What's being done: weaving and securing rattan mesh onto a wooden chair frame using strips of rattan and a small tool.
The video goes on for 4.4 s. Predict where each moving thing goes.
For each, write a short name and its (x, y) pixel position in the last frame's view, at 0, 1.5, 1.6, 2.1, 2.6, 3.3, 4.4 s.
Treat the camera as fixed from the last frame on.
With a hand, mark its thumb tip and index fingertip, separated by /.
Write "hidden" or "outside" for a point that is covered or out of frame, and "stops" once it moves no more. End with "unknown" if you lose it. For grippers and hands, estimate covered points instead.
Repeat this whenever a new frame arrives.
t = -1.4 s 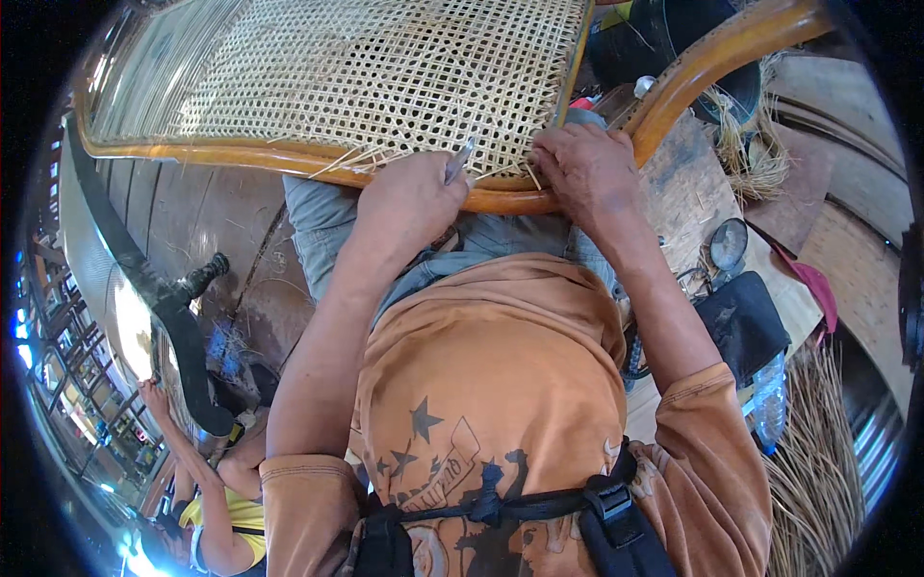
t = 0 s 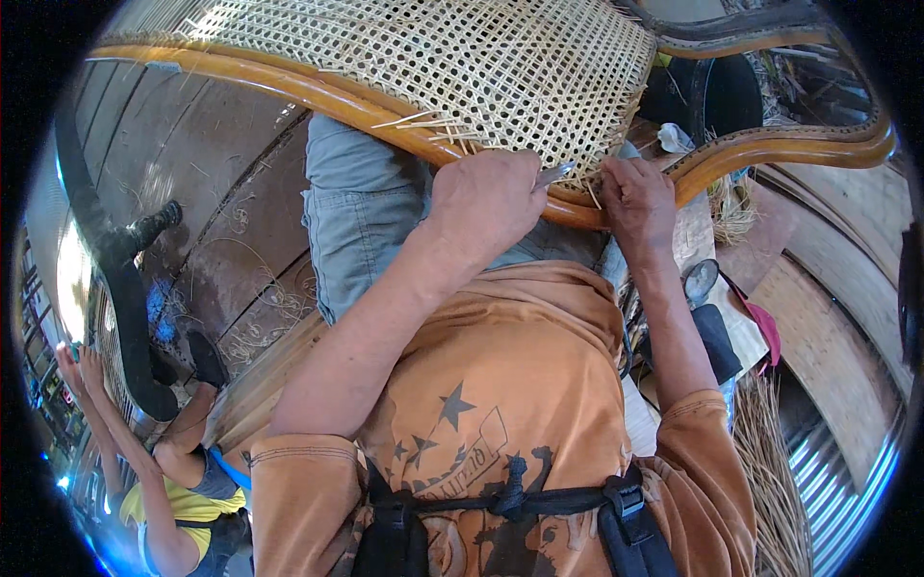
small knife: (550, 176) (540, 190) (539, 190) (518, 191) (508, 197) (491, 191) (481, 221)
left hand: (540, 182)/(518, 185) (526, 197)/(510, 195) (522, 199)/(506, 197) (518, 200)/(498, 197) (508, 210)/(487, 206) (498, 191)/(484, 191) (490, 224)/(481, 222)
right hand: (609, 177)/(605, 163) (609, 162)/(619, 157) (597, 163)/(615, 155) (622, 144)/(617, 137) (612, 105)/(602, 101) (667, 185)/(661, 181) (702, 183)/(690, 175)

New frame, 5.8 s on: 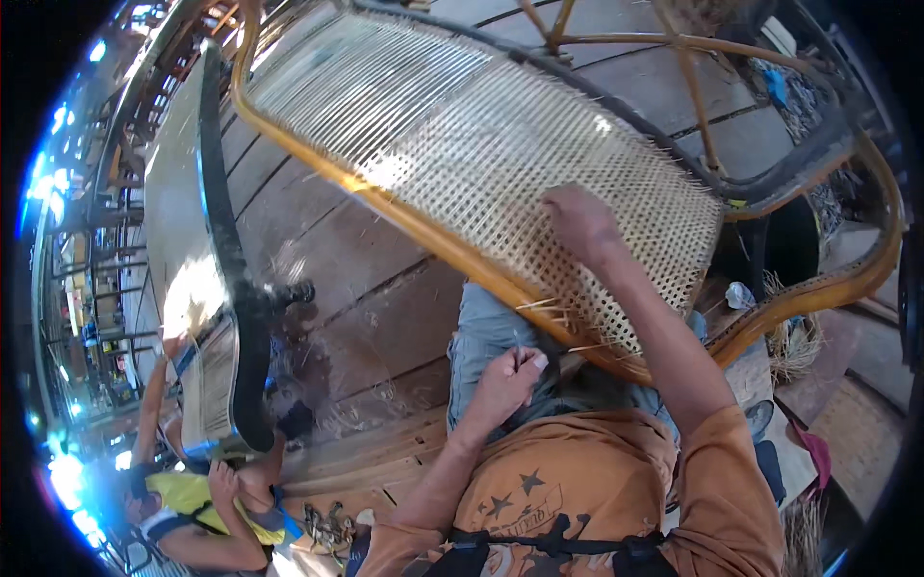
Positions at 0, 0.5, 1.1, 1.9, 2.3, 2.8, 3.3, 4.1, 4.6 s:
small knife: (517, 355) (556, 351) (527, 331) (523, 331) (526, 334) (568, 359) (614, 385) (659, 313) (647, 314)
short rattan peg: hidden hidden hidden hidden hidden (744, 434) (637, 403) (668, 331) hidden
left hand: (541, 356)/(539, 361) (566, 366)/(553, 367) (551, 351)/(546, 353) (541, 342)/(532, 352) (545, 349)/(537, 355) (557, 363)/(550, 365) (630, 406)/(610, 410) (654, 337)/(634, 341) (637, 319)/(622, 306)
right hand: (554, 211)/(551, 205) (576, 225)/(571, 199) (764, 446)/(763, 440) (707, 410)/(704, 419) (709, 409)/(705, 418) (754, 430)/(753, 424) (649, 411)/(651, 405) (677, 341)/(675, 332) (688, 333)/(686, 327)

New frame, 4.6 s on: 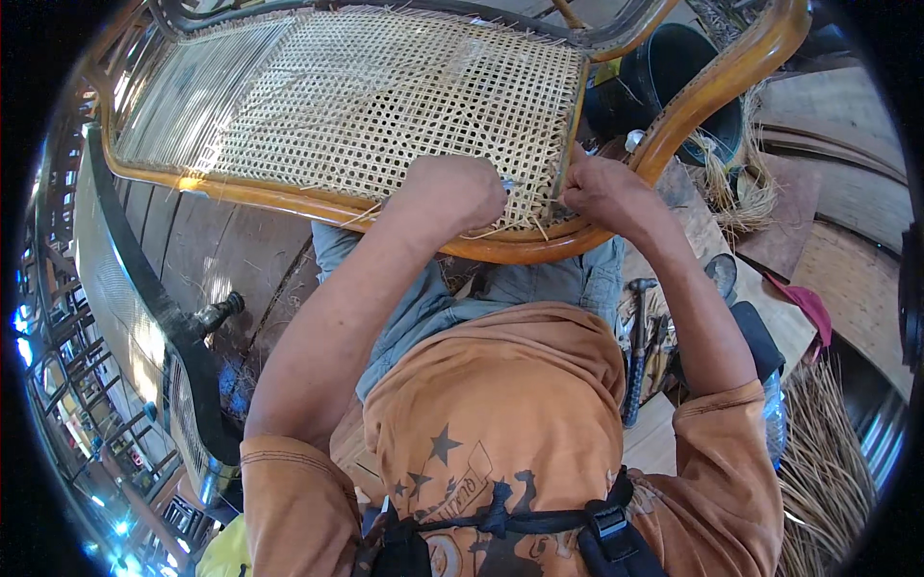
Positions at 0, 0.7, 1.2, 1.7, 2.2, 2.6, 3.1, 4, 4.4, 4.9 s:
small knife: (505, 186) (463, 164) (443, 159) (432, 162) (529, 177) (501, 188) (505, 181) (498, 216) (493, 199) (406, 189)
left hand: (491, 194)/(473, 187) (516, 199)/(512, 193) (505, 191)/(500, 185) (514, 193)/(499, 180) (520, 200)/(491, 192) (484, 216)/(464, 216) (512, 200)/(468, 198) (493, 227)/(468, 237) (474, 214)/(463, 212) (489, 199)/(479, 198)
right hand: (573, 193)/(572, 189) (564, 192)/(569, 188) (563, 196)/(568, 198) (549, 187)/(560, 182) (559, 192)/(559, 187) (564, 181)/(570, 178) (568, 183)/(568, 182) (555, 189)/(556, 187) (511, 187)/(513, 181) (546, 199)/(558, 199)

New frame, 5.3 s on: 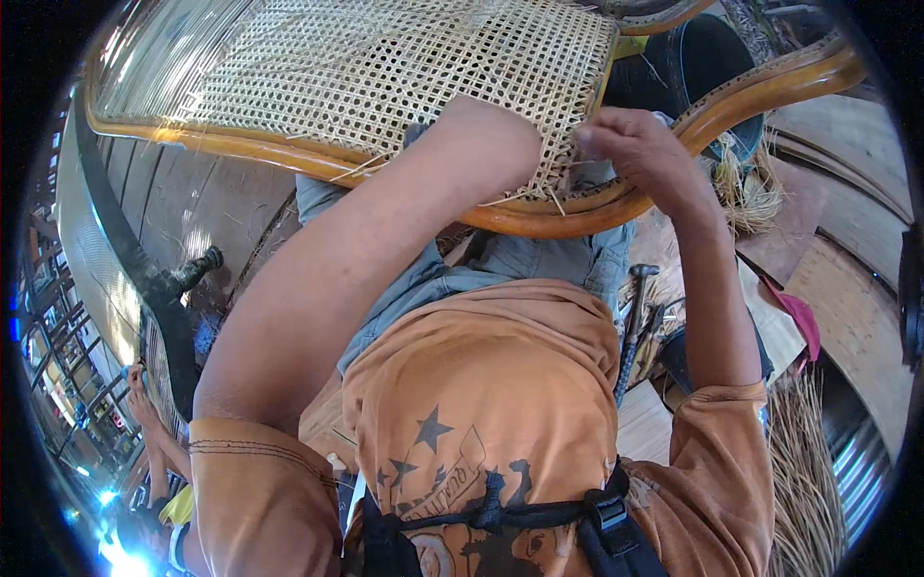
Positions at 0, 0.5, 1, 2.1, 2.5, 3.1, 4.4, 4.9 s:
small knife: (419, 136) (466, 168) (449, 156) (435, 151) (433, 147) (416, 158) (435, 188) (423, 217)
left hand: (504, 168)/(495, 163) (471, 176)/(439, 185) (447, 167)/(417, 185) (436, 154)/(412, 185) (433, 155)/(410, 185) (412, 166)/(389, 189) (444, 184)/(433, 189) (443, 213)/(432, 216)
right hand: (577, 145)/(582, 158) (601, 158)/(595, 150) unknown

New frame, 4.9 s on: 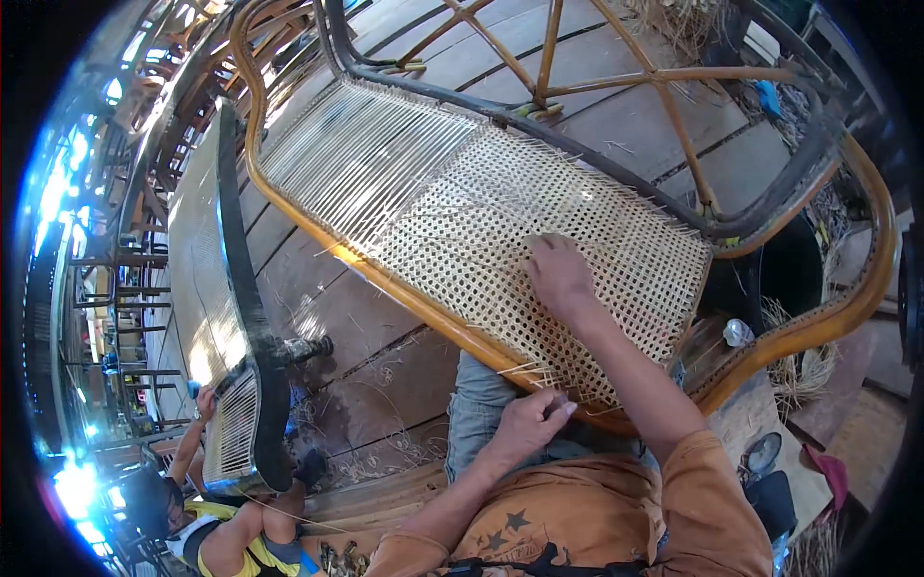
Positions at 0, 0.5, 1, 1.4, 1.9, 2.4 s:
small knife: (554, 405) (490, 403) (494, 382) (491, 388) (492, 380) (483, 362)
long thin rattan strip: hidden (504, 209) (470, 204) (415, 168) (491, 198) (543, 359)
left hand: (570, 407)/(560, 405) (508, 402)/(512, 407) (509, 389)/(515, 396) (508, 388)/(515, 395) (510, 386)/(515, 391) (506, 370)/(510, 377)
right hand: (533, 262)/(533, 251) (516, 216)/(520, 213) (487, 199)/(482, 198) (450, 175)/(450, 175) (491, 196)/(491, 202) (518, 344)/(522, 351)

